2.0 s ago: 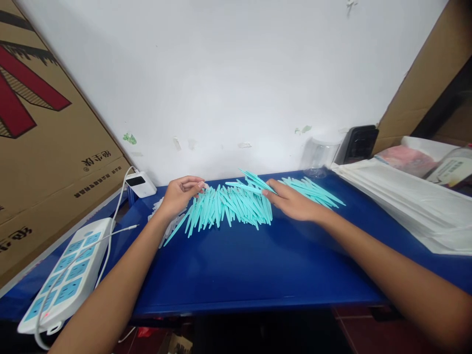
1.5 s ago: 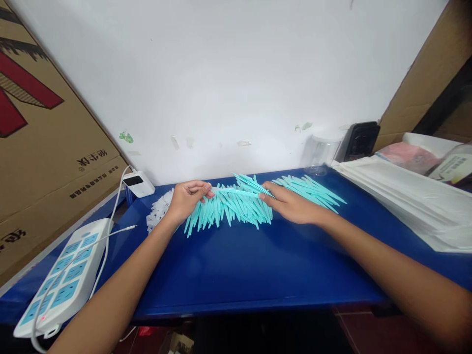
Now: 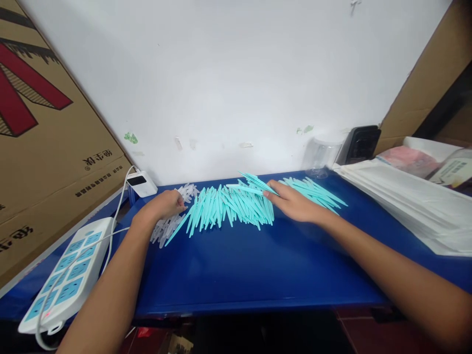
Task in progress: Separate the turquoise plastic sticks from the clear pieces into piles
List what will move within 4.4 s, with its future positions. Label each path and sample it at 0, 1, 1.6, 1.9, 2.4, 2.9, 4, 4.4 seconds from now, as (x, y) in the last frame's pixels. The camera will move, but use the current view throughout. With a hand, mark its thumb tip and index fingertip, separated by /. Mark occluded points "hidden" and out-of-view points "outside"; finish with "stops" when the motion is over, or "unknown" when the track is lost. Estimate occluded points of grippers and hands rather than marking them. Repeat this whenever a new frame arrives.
bunch of turquoise sticks: (257, 186) (253, 199) (250, 204) (251, 204) (250, 202) (252, 193) (258, 186) (258, 184)
clear plastic cap: hidden (217, 189) (226, 197) (227, 199) (225, 199) (219, 191) (232, 199) (233, 199)
left hand: (188, 211)/(181, 212) (218, 191)/(216, 188) (228, 201)/(225, 199) (229, 200)/(222, 199) (227, 200)/(219, 198) (220, 194)/(213, 192) (238, 203)/(234, 199) (235, 203)/(235, 200)
right hand: (263, 192)/(269, 197) (258, 204)/(276, 204) (257, 213)/(274, 213) (256, 213)/(275, 213) (254, 207)/(273, 212) (260, 197)/(274, 206) (259, 192)/(269, 198) (260, 192)/(269, 197)

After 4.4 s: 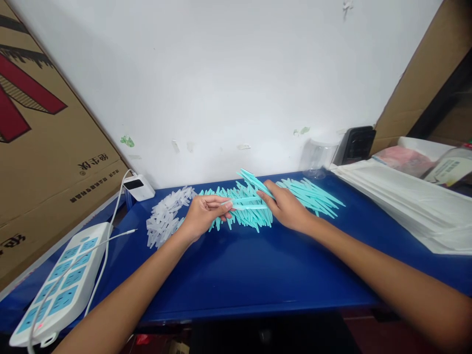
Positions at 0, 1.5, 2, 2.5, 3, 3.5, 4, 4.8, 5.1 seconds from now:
bunch of turquoise sticks: (256, 187) (272, 178) (276, 176) (280, 174) (272, 179) (262, 183) (255, 192) (250, 199) (248, 202)
clear plastic cap: hidden hidden hidden hidden hidden hidden (220, 201) (229, 204) (231, 208)
left hand: (234, 206)/(233, 203) (223, 192)/(221, 197) (202, 192)/(199, 196) (189, 210)/(180, 210) (183, 225)/(175, 223) (185, 214)/(177, 215) (221, 199)/(217, 200) (230, 203)/(225, 198) (232, 205)/(227, 198)
right hand: (258, 194)/(267, 199) (276, 182)/(278, 182) (302, 183)/(307, 186) (283, 179)/(283, 186) (276, 184)/(275, 191) (266, 187)/(275, 197) (260, 196)/(266, 205) (258, 205)/(264, 212) (255, 208)/(261, 213)

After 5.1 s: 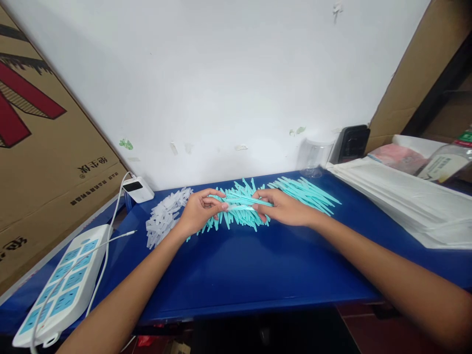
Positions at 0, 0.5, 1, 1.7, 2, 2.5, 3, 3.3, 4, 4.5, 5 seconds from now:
bunch of turquoise sticks: (246, 202) (244, 206) (250, 196) (254, 190) (254, 190) (250, 198) (250, 202) (250, 205) (253, 190) (254, 191) (250, 196)
clear plastic cap: hidden hidden hidden hidden (194, 192) (225, 196) (229, 199) (236, 205) hidden hidden hidden
left hand: (229, 205)/(225, 198) (234, 211)/(226, 191) (210, 194)/(204, 194) (180, 219)/(173, 217) (199, 196)/(195, 196) (225, 200)/(224, 195) (226, 201)/(227, 198) (228, 209)/(234, 207) (188, 186)/(187, 187) (182, 204)/(185, 202) (183, 202)/(184, 204)
right hand: (252, 207)/(258, 212) (249, 211)/(253, 215) (253, 199)/(260, 208) (257, 193)/(266, 204) (257, 194)/(265, 207) (254, 199)/(262, 210) (254, 204)/(255, 210) (253, 208)/(259, 215) (258, 188)/(264, 201) (256, 190)/(265, 196) (255, 193)/(261, 201)

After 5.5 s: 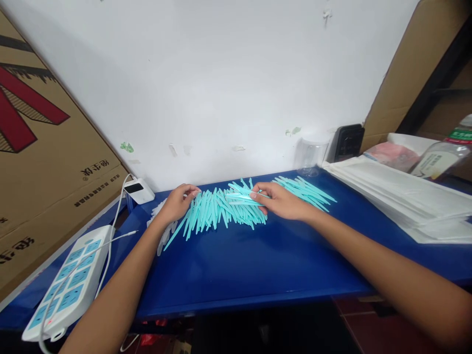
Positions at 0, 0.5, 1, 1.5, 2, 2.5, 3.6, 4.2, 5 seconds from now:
bunch of turquoise sticks: (245, 197) (243, 199) (242, 201) (241, 207) (245, 194) (246, 194) (241, 206) (239, 209) (293, 183)
clear plastic cap: (198, 191) (215, 195) (223, 199) (227, 205) hidden hidden hidden hidden hidden
left hand: (198, 191)/(200, 193) (215, 196)/(216, 190) (221, 198)/(220, 198) (228, 204)/(227, 206) (191, 189)/(189, 189) (187, 202)/(186, 203) (219, 195)/(217, 194) (228, 201)/(225, 202) unknown
right hand: (250, 197)/(256, 204) (250, 199)/(256, 206) (248, 199)/(255, 206) (244, 205)/(253, 211) (249, 194)/(256, 199) (252, 193)/(257, 199) (246, 206)/(254, 211) (243, 207)/(252, 214) (295, 179)/(300, 182)

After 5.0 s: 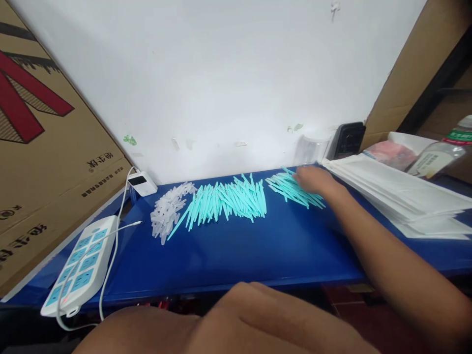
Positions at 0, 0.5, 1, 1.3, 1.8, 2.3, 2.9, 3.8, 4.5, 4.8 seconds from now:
bunch of turquoise sticks: hidden hidden hidden (261, 190) (258, 175) (255, 178) (255, 180) (250, 181) (248, 183) (247, 185)
right hand: (294, 175)/(299, 179) (254, 195)/(268, 200) (262, 200)/(267, 204) (267, 200)/(267, 199) (260, 182)/(267, 186) (257, 184)/(264, 189) (257, 184)/(264, 189) (251, 184)/(261, 192) (252, 187)/(260, 195) (249, 191)/(256, 198)

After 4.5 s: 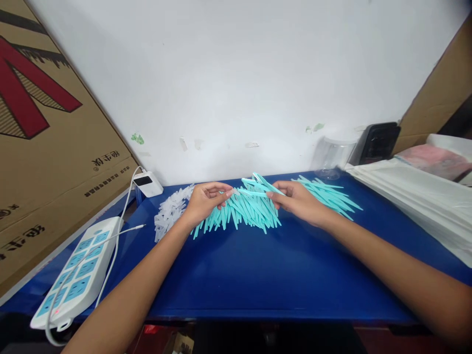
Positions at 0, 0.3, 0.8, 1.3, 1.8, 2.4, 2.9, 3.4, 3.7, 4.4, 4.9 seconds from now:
bunch of turquoise sticks: (262, 188) (261, 191) (261, 188) (268, 185) (266, 185) (260, 195) (258, 198) (258, 200) (261, 194) (259, 199) (260, 203)
clear plastic cap: hidden hidden hidden hidden (200, 189) (230, 190) (233, 196) (238, 199) hidden hidden hidden
clear plastic cap: hidden hidden hidden hidden hidden hidden hidden hidden hidden (198, 191) (228, 186)
left hand: (233, 194)/(231, 191) (240, 198)/(238, 192) (223, 191)/(221, 184) (191, 209)/(186, 206) (202, 190)/(197, 192) (228, 190)/(230, 188) (234, 194)/(233, 196) (239, 197)/(237, 199) (200, 187)/(198, 188) (196, 190)/(198, 189) (227, 186)/(228, 185)
right hand: (267, 192)/(275, 202) (263, 197)/(271, 205) (264, 193)/(275, 203) (268, 187)/(279, 198) (265, 189)/(279, 200) (264, 199)/(275, 210) (263, 204)/(273, 214) (261, 203)/(274, 218) (265, 197)/(278, 217) (263, 200)/(277, 221) (263, 202)/(283, 220)

